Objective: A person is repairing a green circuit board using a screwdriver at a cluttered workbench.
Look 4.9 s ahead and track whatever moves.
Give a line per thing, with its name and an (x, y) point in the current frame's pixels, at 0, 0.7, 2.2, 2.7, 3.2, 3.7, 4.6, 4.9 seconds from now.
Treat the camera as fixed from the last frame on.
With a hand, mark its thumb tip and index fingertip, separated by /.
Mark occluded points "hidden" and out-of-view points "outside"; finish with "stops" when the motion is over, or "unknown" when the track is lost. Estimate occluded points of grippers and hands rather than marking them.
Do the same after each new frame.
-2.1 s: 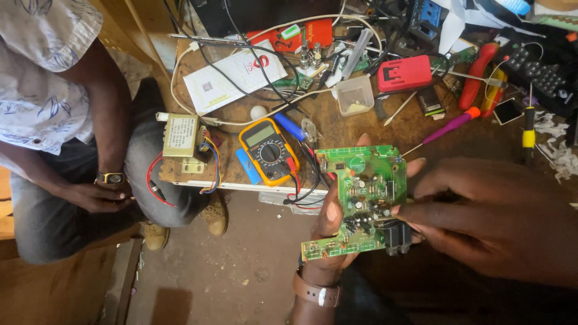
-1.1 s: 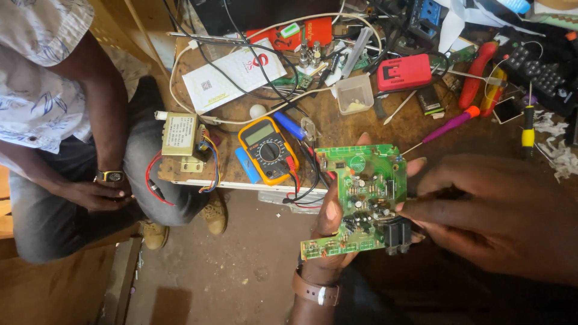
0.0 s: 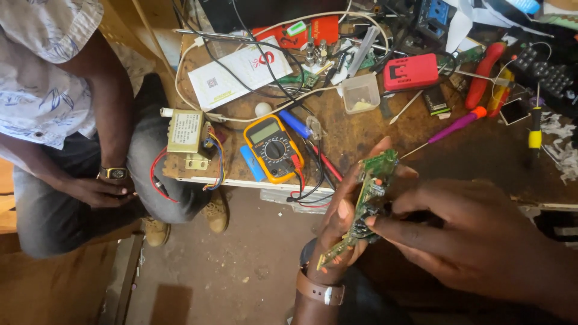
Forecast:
green circuit board: (368, 203) (360, 193) stops
left hand: (345, 204)/(387, 140) (327, 184)/(382, 135) (336, 181)/(372, 135) (314, 185)/(377, 139) (332, 184)/(372, 143) (324, 187)/(378, 142) (326, 183)/(383, 140) (332, 182)/(375, 138)
right hand: (394, 236)/(377, 222) (371, 227)/(371, 225) (376, 232)/(368, 229) (373, 233)/(371, 232) (367, 235)/(368, 231) (364, 242)/(368, 230) (359, 240)/(367, 237) (360, 236)/(368, 233)

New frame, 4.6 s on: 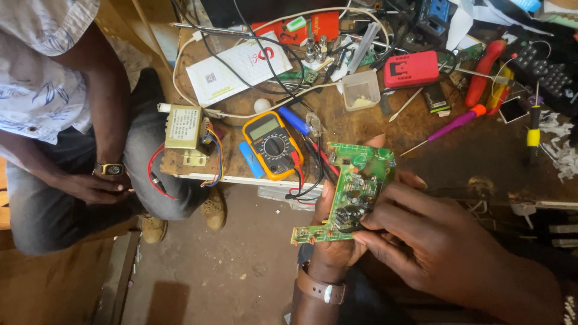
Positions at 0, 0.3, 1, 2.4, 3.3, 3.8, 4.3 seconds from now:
black curved tweezers: (383, 234) (384, 231) hidden (377, 235) (378, 232) (381, 231) (396, 228)
left hand: (327, 181)/(384, 138) (333, 180)/(376, 137) (351, 178)/(379, 133) (321, 178)/(381, 141) (324, 178)/(382, 141) (334, 182)/(386, 141) (326, 182)/(384, 144)

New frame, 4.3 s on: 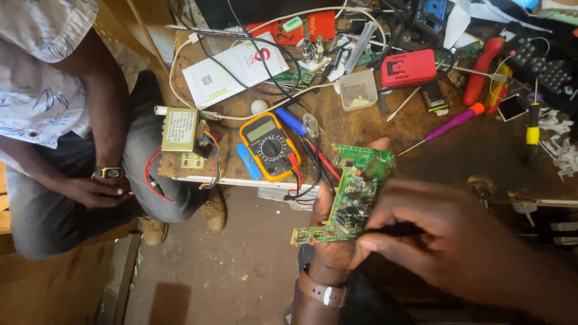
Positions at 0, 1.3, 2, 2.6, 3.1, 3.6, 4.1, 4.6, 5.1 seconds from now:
green circuit board: (356, 195) (367, 209) (370, 214) stops
black curved tweezers: (393, 230) (424, 191) (432, 195) (432, 196) (433, 195) (432, 193) (431, 192) (430, 192) (435, 191)
left hand: (323, 184)/(381, 145) (347, 208)/(386, 144) (350, 213)/(398, 155) stops
right hand: (362, 241)/(374, 242) (414, 189)/(403, 179) (414, 194)/(403, 189) stops

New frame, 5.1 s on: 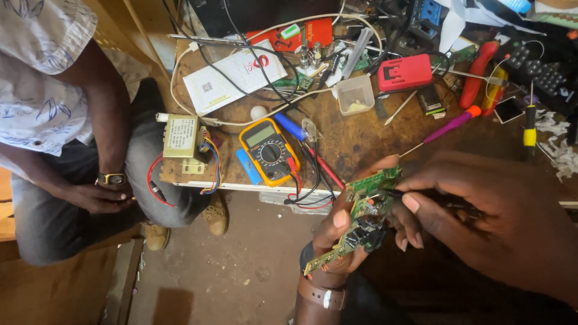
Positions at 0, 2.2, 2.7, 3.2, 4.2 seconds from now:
green circuit board: (368, 217) (358, 193) (368, 200) (377, 208) (389, 212)
black curved tweezers: (429, 195) hidden (463, 163) (451, 191) (446, 183)
left hand: (347, 215)/(394, 157) (339, 183)/(371, 140) (350, 188)/(377, 143) (358, 191)/(385, 154) (377, 200)/(397, 156)

